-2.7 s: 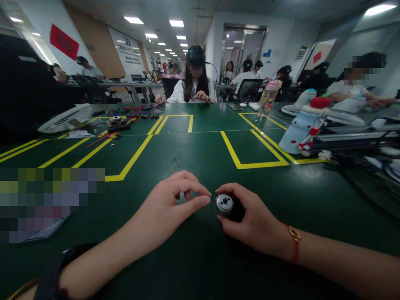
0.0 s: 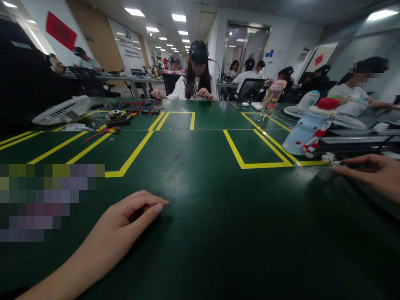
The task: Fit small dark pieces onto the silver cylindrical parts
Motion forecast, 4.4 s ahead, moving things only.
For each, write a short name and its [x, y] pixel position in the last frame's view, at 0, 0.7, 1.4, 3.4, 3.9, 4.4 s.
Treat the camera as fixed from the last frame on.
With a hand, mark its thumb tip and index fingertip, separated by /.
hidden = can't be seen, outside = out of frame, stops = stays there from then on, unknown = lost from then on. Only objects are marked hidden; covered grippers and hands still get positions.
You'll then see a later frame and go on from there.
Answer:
silver cylindrical motor: [327, 173] [220, 207] [229, 206] [323, 173] stops
small dark ring piece: hidden [222, 201] [215, 212] hidden hidden hidden
left hand: [165, 207]/[167, 206] [175, 204]/[177, 201] [212, 211]/[217, 209] [156, 197]/[157, 198] stops
right hand: [335, 165]/[349, 166] [225, 223]/[221, 199] [230, 221]/[224, 197] [329, 165]/[333, 165] [326, 161]/[336, 164] [316, 178]/[331, 168]

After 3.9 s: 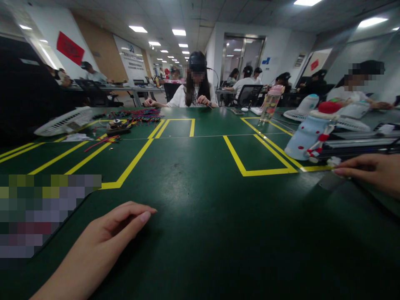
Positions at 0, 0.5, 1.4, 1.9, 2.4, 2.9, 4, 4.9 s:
silver cylindrical motor: [331, 180] [332, 178] [225, 224] [248, 206] [338, 180] [338, 180] [338, 180] [225, 223]
small dark ring piece: hidden hidden [227, 216] [216, 231] [217, 231] hidden hidden [226, 213]
left hand: [153, 212]/[155, 213] [154, 211]/[155, 213] [222, 215]/[230, 216] [211, 230]/[218, 221] [147, 212]/[150, 210] [149, 214]/[151, 212] [151, 217]/[152, 214] [183, 225]/[187, 213]
right hand: [333, 167]/[343, 169] [324, 185]/[338, 174] [226, 245]/[224, 212] [250, 215]/[247, 192] [323, 179]/[340, 163] [252, 206]/[249, 202] [344, 172]/[348, 170] [229, 242]/[226, 204]

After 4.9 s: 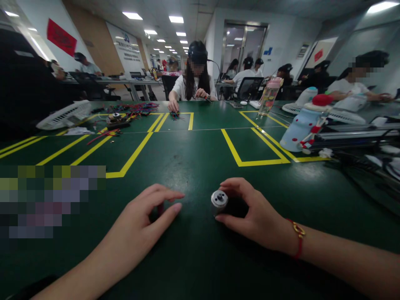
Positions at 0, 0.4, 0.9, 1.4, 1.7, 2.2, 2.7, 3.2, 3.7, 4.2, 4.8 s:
silver cylindrical motor: [219, 203] [222, 202] [280, 167] [322, 168] [322, 168] [322, 168] [322, 168] [287, 170] [217, 205] [224, 202] [294, 164]
small dark ring piece: [220, 197] [214, 191] [214, 211] [214, 211] hidden hidden hidden hidden [218, 199] [213, 193] [216, 211]
left hand: [182, 205]/[186, 197] [213, 194]/[216, 193] [187, 201]/[190, 190] [147, 192]/[149, 189] [148, 192]/[149, 189] [151, 194]/[152, 192] [150, 196]/[152, 193] [152, 196]/[155, 193] [178, 204]/[183, 194] [211, 194]/[214, 195] [166, 191]/[168, 188]
right hand: [222, 220]/[220, 188] [224, 216]/[220, 188] [276, 174]/[281, 161] [272, 187]/[275, 166] [237, 195]/[234, 192] [331, 161]/[334, 161] [331, 159]/[337, 161] [291, 173]/[292, 161] [221, 223]/[220, 185] [226, 216]/[219, 195] [289, 170]/[295, 158]

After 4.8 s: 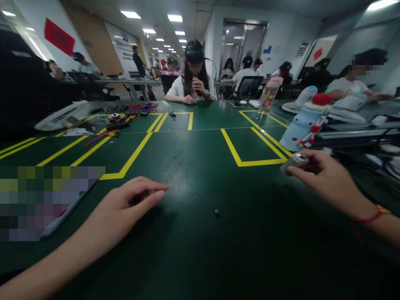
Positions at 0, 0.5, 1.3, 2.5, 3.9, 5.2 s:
silver cylindrical motor: [294, 164] [321, 167] [321, 167] [224, 202] [330, 168] [328, 168]
left hand: [166, 192]/[168, 189] [151, 191]/[151, 189] [153, 195]/[153, 192] [152, 197]/[154, 192] [149, 190]/[153, 184] [152, 196]/[151, 189]
right hand: [289, 169]/[295, 157] [257, 199]/[253, 178] [331, 160]/[334, 159] [236, 206]/[230, 191] [320, 171]/[334, 154] [342, 159]/[347, 160]

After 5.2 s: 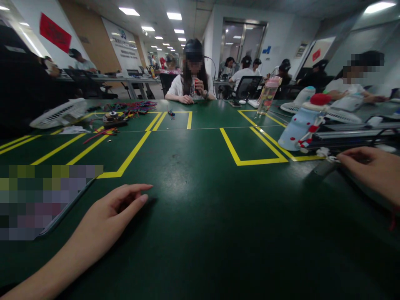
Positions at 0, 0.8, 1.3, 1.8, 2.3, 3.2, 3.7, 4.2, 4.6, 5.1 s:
silver cylindrical motor: [326, 167] [326, 167] [252, 178] [218, 203] [229, 196] [315, 167] stops
small dark ring piece: hidden hidden hidden [220, 196] [208, 198] [213, 212] hidden hidden hidden hidden
left hand: [151, 195]/[150, 188] [151, 196]/[151, 189] [149, 197]/[151, 188] [202, 200]/[208, 190] [208, 199]/[211, 199] [141, 195]/[144, 190] [145, 198]/[146, 190] stops
right hand: [339, 159]/[344, 160] [334, 159]/[341, 159] [259, 188]/[258, 167] [225, 218]/[225, 179] [228, 207]/[228, 179] [290, 174]/[300, 153] [270, 168]/[269, 166] [322, 156]/[325, 157] [322, 158]/[325, 158] [323, 157]/[329, 159]

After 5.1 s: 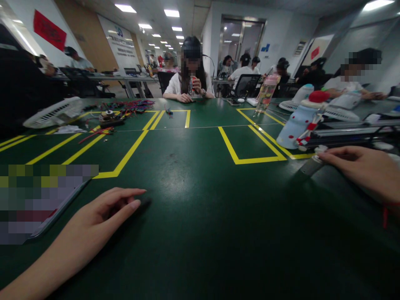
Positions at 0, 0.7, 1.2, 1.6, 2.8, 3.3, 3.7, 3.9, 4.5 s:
silver cylindrical motor: [312, 166] [294, 163] [214, 203] [219, 201] [316, 168] stops
small dark ring piece: hidden hidden [215, 198] [211, 191] [212, 209] hidden hidden hidden hidden
left hand: [140, 200]/[143, 193] [140, 203]/[144, 193] [164, 200]/[166, 188] [209, 193]/[214, 191] [147, 186]/[149, 184] [148, 188]/[151, 188] stops
right hand: [321, 155]/[327, 157] [294, 167]/[301, 156] [217, 222]/[214, 187] [219, 216]/[217, 191] [214, 219]/[210, 204] [322, 152]/[326, 154] unknown

